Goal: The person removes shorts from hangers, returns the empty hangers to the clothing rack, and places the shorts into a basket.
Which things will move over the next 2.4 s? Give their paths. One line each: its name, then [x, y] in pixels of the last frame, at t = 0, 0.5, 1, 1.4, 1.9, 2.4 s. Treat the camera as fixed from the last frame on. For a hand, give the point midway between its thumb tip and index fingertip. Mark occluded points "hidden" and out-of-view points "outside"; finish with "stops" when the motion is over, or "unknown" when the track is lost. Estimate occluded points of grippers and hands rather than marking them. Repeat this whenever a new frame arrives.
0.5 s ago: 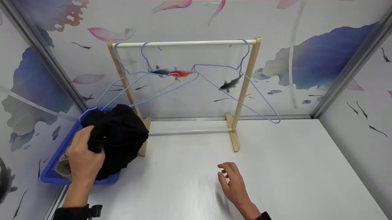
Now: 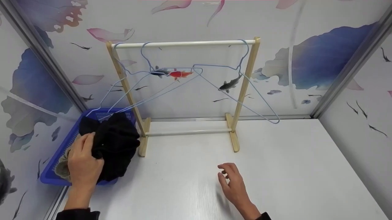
black shorts: [113, 144] [114, 148] [111, 150] [98, 144] [102, 146] [104, 145]
left hand: [101, 142] [102, 145] [94, 144] [76, 139] [95, 141] [111, 145]

